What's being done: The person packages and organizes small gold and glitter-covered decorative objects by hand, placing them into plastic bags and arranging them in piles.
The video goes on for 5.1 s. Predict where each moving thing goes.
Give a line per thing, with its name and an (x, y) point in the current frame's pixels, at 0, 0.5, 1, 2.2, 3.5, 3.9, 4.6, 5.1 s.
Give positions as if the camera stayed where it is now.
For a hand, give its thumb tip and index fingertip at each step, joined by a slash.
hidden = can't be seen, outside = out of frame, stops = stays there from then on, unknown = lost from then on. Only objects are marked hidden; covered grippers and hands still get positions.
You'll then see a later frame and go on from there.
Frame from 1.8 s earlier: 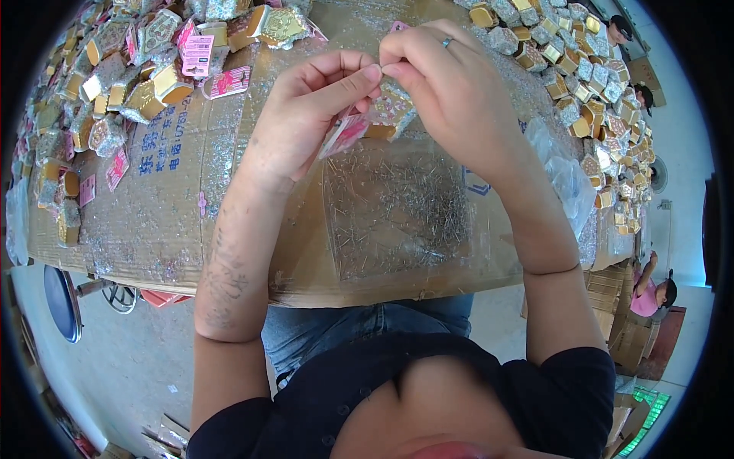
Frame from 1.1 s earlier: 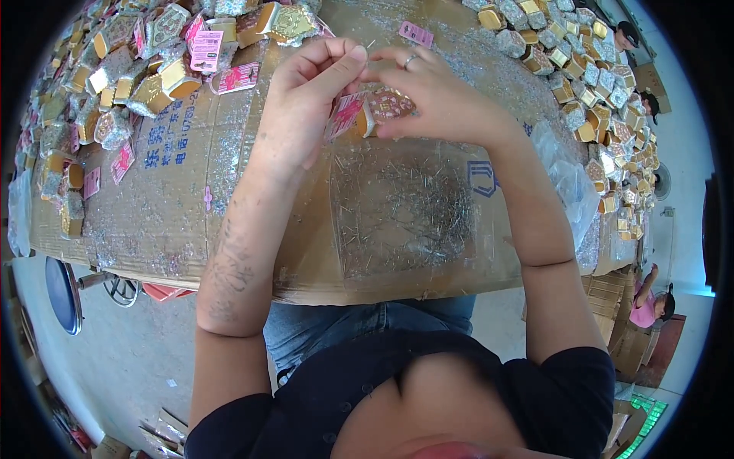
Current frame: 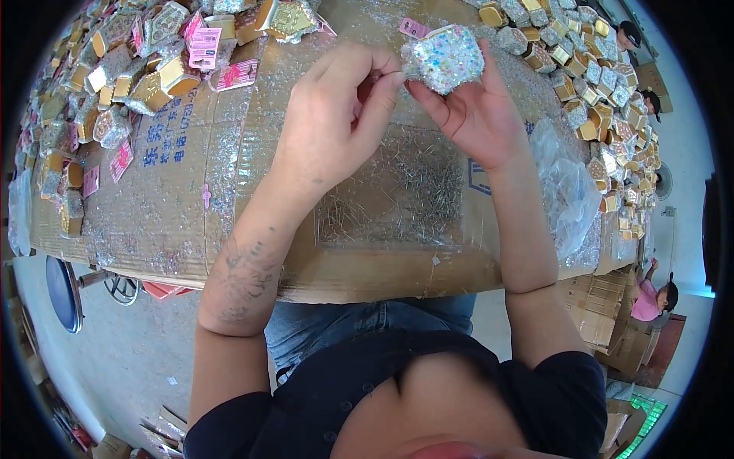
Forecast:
glitter-roofed gingerbread house ornament: (443, 60) (439, 63) (438, 63) (449, 61) (300, 13) (369, 60) (373, 76) (372, 77)
pink hang tag: hidden hidden hidden hidden (317, 65) (317, 48) (314, 68) (313, 81)
left hand: (395, 83)/(388, 73) (395, 84)/(390, 75) (392, 87)/(389, 76) (391, 87)/(385, 72) (327, 34)/(293, 17) (367, 87)/(338, 39) (380, 111)/(377, 88) (383, 111)/(377, 87)
right hand: (488, 44)/(426, 41) (479, 48)/(417, 46) (483, 50)/(422, 49) (500, 50)/(448, 40) (474, 76)/(464, 57) (425, 180)/(422, 167) (447, 175)/(452, 168) (488, 89)/(483, 87)

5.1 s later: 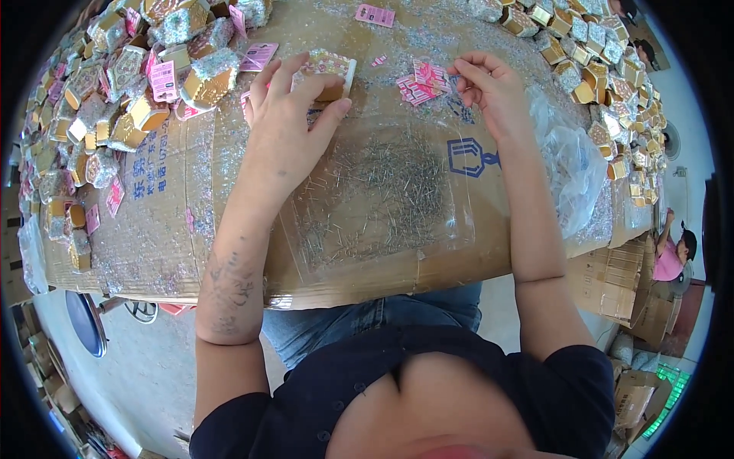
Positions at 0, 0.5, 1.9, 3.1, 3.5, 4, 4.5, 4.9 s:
pink hang tag: (429, 78) (415, 79) (339, 125) (330, 196) (327, 177) (325, 190) (316, 162) (314, 151)
left hand: (343, 107)/(334, 83) (343, 104)/(333, 84) (348, 97)/(337, 97) (362, 146)/(372, 142) (348, 112)/(361, 108) (341, 114)/(353, 113) (321, 81)/(332, 81) (317, 76)/(325, 74)
right hand: (460, 63)/(455, 61) (408, 68)/(409, 72) (418, 23)/(409, 24) (379, 147)/(369, 132) (370, 111)/(360, 94) (364, 115)/(356, 99) outside (475, 10)/(490, 1)

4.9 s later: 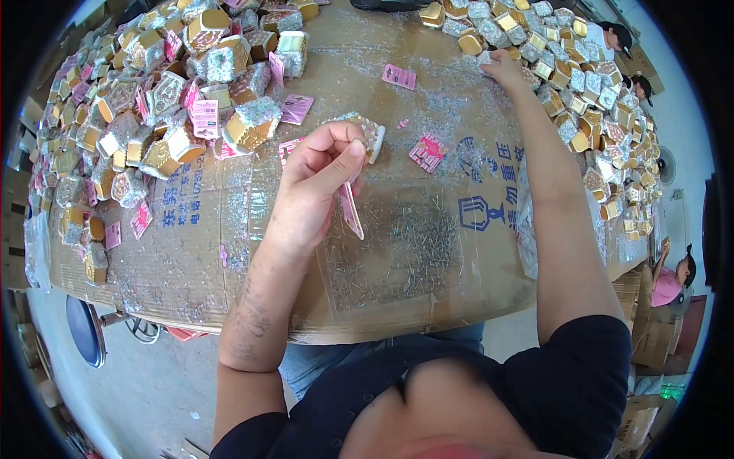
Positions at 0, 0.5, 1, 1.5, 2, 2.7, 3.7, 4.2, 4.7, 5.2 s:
pink hang tag: (351, 210) (345, 204) (355, 205) (343, 209) (354, 230) (375, 245) (382, 224) (381, 222) (376, 221) (371, 221)
glitter-roofed gingerbread house ornament: (487, 61) (473, 69) (470, 78) (494, 141) (512, 146) (452, 187) (442, 184) (448, 181) (458, 183) (455, 178)
left hand: (355, 146)/(361, 144) (357, 145)/(361, 142) (371, 157)/(370, 153) (364, 161)/(363, 157) (374, 177)/(374, 175) (397, 200)/(398, 194) (392, 197)/(395, 193) (391, 195)/(395, 191) (392, 195)/(395, 190) (395, 190)/(401, 184)
right hand: (476, 65)/(489, 54) (486, 75)/(496, 71) (467, 79)/(483, 62) (476, 142)/(498, 118) (515, 140)/(491, 130) (467, 164)/(428, 175) (466, 164)/(423, 172) (470, 174)/(441, 171) (462, 213)/(470, 142) (459, 204)/(475, 141)

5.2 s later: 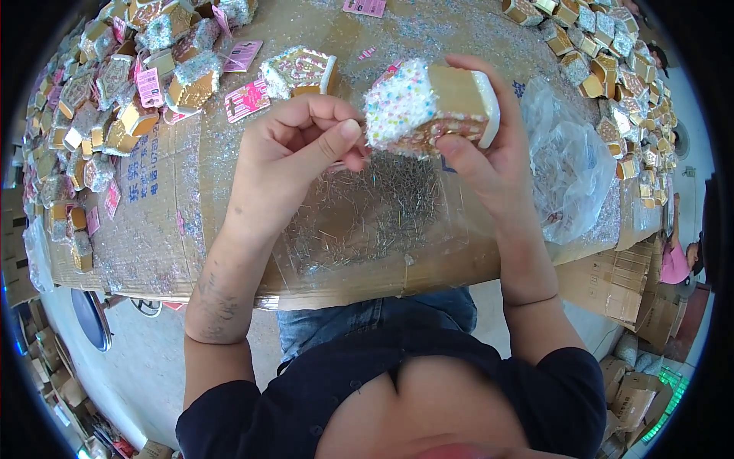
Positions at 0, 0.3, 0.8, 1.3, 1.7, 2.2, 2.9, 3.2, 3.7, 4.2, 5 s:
glitter-roofed gingerbread house ornament: (298, 72) (298, 72) (298, 72) (298, 72) (296, 69) (253, 60) stops
pink hang tag: (338, 166) (361, 171) (293, 96) (240, 43) (296, 36) stops
glitter-roofed gingerbread house ornament: (430, 108) (436, 104) (401, 115) (259, 8) (288, 1) stops
pink hang tag: (388, 71) (388, 71) (388, 71) (388, 71) (388, 71) (388, 71) (388, 71) (388, 71) (377, 75) (306, 138) (320, 158)
left hand: (346, 126)/(356, 119) (342, 128)/(350, 119) (366, 140)/(351, 88) (275, 73)/(219, 44) (325, 112)/(314, 77) (326, 103)/(303, 68) (345, 128)/(335, 118) (346, 128)/(337, 118) (342, 110)/(332, 79) (273, 65)/(303, 86) (301, 104)/(331, 108)
right hand: (435, 142)/(455, 60) (453, 129)/(447, 59) (422, 145)/(432, 60) (396, 179)/(389, 163) (405, 156)/(405, 153) (430, 137)/(424, 131) (456, 57)/(458, 56) (438, 57)/(441, 57) (401, 39)/(404, 48) (288, 63)/(276, 52) (302, 90)/(319, 82)

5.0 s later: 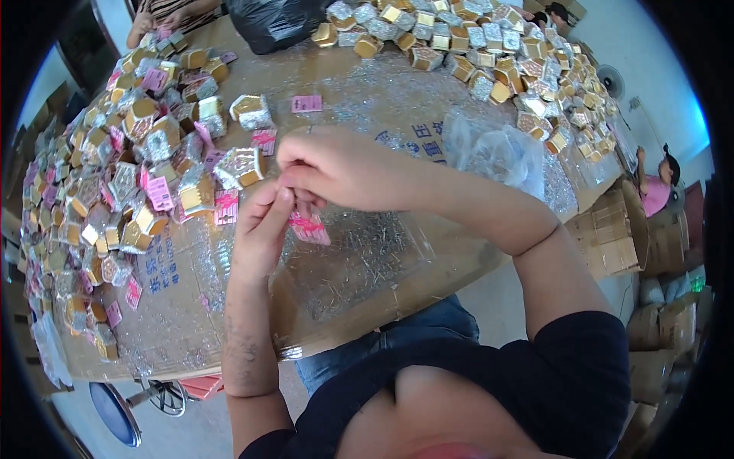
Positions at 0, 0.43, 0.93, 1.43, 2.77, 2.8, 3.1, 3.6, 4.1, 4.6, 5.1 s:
pink hang tag: (309, 226) (285, 247) (298, 240) (320, 218) (315, 228) (315, 228) (317, 225) (320, 230) (326, 235) (330, 237) hidden
glitter-roofed gold house ornament: hidden hidden hidden (485, 69) (334, 141) (334, 141) (341, 140) (341, 140) (349, 141) (362, 147) (363, 170)
left hand: (288, 192)/(307, 191) (289, 200)/(295, 195) (293, 188)/(300, 188) (305, 173)/(309, 169) (290, 189)/(290, 180) (290, 190)/(291, 180) (299, 195)/(299, 181) (303, 198)/(299, 183) (307, 196)/(306, 189) (332, 200)/(314, 194) (366, 214)/(333, 153)
right hand: (288, 182)/(297, 175) (296, 196)/(303, 183) (407, 67)/(416, 64) (489, 85)/(501, 67) (354, 129)/(334, 134) (354, 129)/(334, 133) (356, 133)/(342, 129) (336, 161)/(353, 94) (348, 160)/(356, 97) (368, 147)/(366, 131) (388, 162)/(375, 136)

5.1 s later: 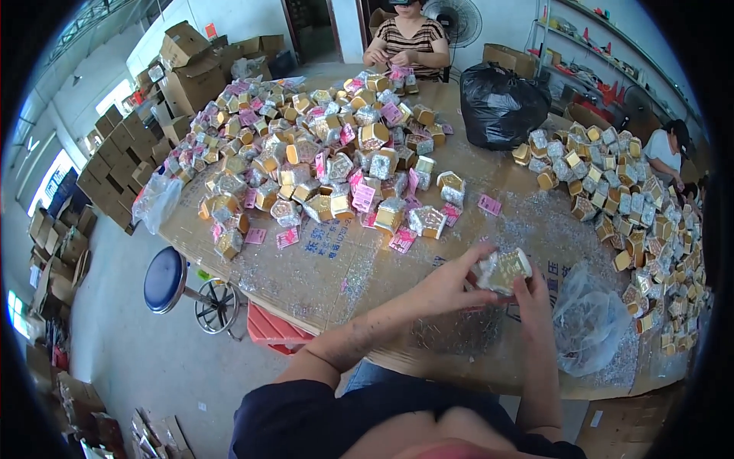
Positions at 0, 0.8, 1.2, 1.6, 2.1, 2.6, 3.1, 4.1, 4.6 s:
glitter-roofed gingerbread house ornament: (427, 221) (427, 221) (427, 221) (427, 221) (427, 221) (385, 228) (384, 236) stops
pink hang tag: (451, 213) (451, 213) (434, 209) (410, 111) hidden hidden hidden hidden hidden
glitter-roofed gingerbread house ornament: (452, 188) (452, 188) (439, 191) (372, 87) hidden hidden hidden hidden hidden
black plastic bag: (502, 106) (502, 106) (502, 106) (502, 106) (502, 106) (502, 106) (501, 110) (465, 153) (459, 169)
left hand: (489, 298)/(492, 250) (459, 208)/(452, 171) (435, 211)/(443, 184) (392, 111)/(376, 81) (425, 226)/(439, 198) (380, 252)/(382, 221) (373, 311)/(347, 286) (380, 308)/(369, 294) (377, 308)/(370, 295)
right hand: (519, 274)/(521, 254) (538, 351)/(558, 332) (541, 348)/(556, 333) (542, 351)/(555, 335) (544, 349)/(557, 333) (555, 287)/(560, 272) (501, 99)/(510, 87) (472, 166)/(473, 162) (501, 194)/(520, 183)

